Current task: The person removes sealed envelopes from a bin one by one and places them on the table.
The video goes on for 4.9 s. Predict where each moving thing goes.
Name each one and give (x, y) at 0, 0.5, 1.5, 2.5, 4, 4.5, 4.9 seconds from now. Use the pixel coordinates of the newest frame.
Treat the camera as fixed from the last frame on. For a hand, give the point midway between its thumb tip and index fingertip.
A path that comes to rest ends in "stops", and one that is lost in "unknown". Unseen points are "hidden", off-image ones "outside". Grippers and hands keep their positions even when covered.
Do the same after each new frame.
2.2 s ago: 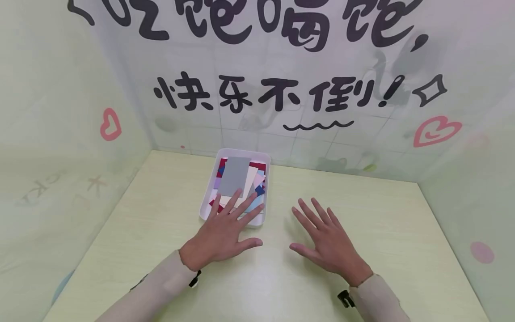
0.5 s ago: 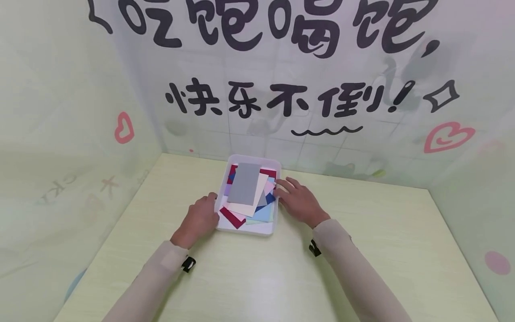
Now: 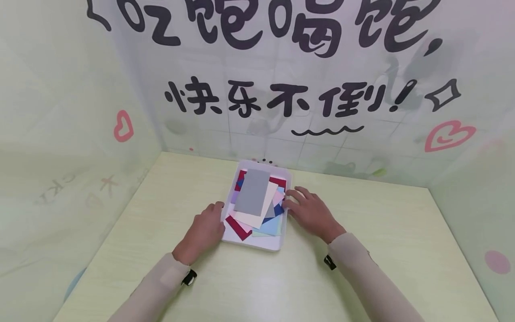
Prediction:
white plastic tray: (257, 206) (268, 219) (280, 248) stops
gray envelope: (252, 192) (265, 204) (293, 236) (292, 240) (288, 241) stops
cream envelope: (263, 206) (272, 221) (276, 253) (261, 241) (265, 244) stops
gray envelope: (270, 211) (277, 229) (275, 263) (269, 263) stops
left hand: (215, 214) (222, 219) (235, 210) (236, 210) (227, 227) stops
right hand: (278, 210) (288, 229) (277, 281) (267, 284) (278, 247) stops

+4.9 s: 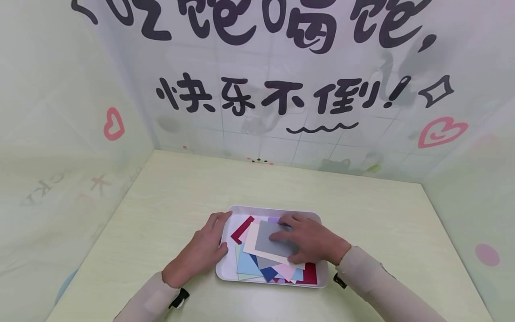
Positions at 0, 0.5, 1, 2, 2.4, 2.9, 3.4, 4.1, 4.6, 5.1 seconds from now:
gray envelope: (282, 240) (280, 239) (285, 223) (322, 196) (327, 202) (327, 202) (327, 202) (325, 197) stops
right hand: (272, 249) (270, 247) (280, 227) (310, 200) (312, 198) (313, 197) (314, 197) (305, 195) (285, 206) (268, 225)

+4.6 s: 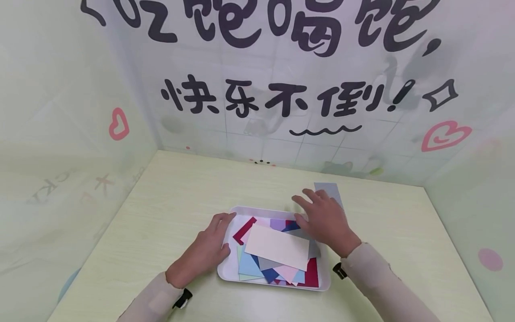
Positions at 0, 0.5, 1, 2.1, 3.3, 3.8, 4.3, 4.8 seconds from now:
cream envelope: (277, 247) (277, 247) (277, 247) (272, 246) (278, 226) (293, 210) (311, 201) (328, 198)
right hand: (288, 207) (270, 226) (261, 246) (261, 250) (270, 229) (284, 214) (301, 205) (317, 200)

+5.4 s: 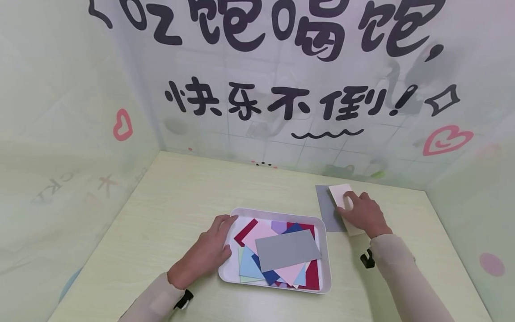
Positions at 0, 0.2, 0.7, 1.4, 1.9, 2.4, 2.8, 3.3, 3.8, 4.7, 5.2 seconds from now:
cream envelope: (347, 207) (350, 208) (357, 209) (360, 212) stops
right hand: (334, 202) (338, 202) (346, 202) (346, 204) (346, 204) (345, 202) (334, 195) (303, 200) (281, 219) (268, 255) (270, 261)

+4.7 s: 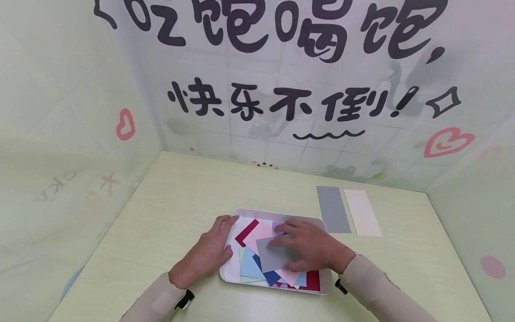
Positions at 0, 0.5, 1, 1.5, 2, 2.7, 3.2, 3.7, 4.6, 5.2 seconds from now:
gray envelope: (283, 252) (284, 252) (284, 252) (284, 252) (284, 253) (282, 247) (285, 242) (294, 231) (326, 213) (353, 205)
right hand: (269, 255) (272, 261) (273, 262) (273, 261) (273, 262) (271, 257) (274, 249) (282, 240) (315, 219) (343, 210)

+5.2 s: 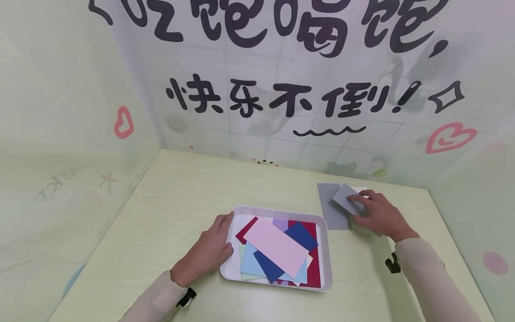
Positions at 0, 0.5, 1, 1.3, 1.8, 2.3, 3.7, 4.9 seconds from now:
gray envelope: (354, 202) (374, 204) (387, 207) (391, 209) (393, 212) (393, 212) (396, 217) (396, 217)
right hand: (344, 207) (360, 206) (372, 205) (376, 205) (376, 208) (373, 207) (301, 208) (261, 253)

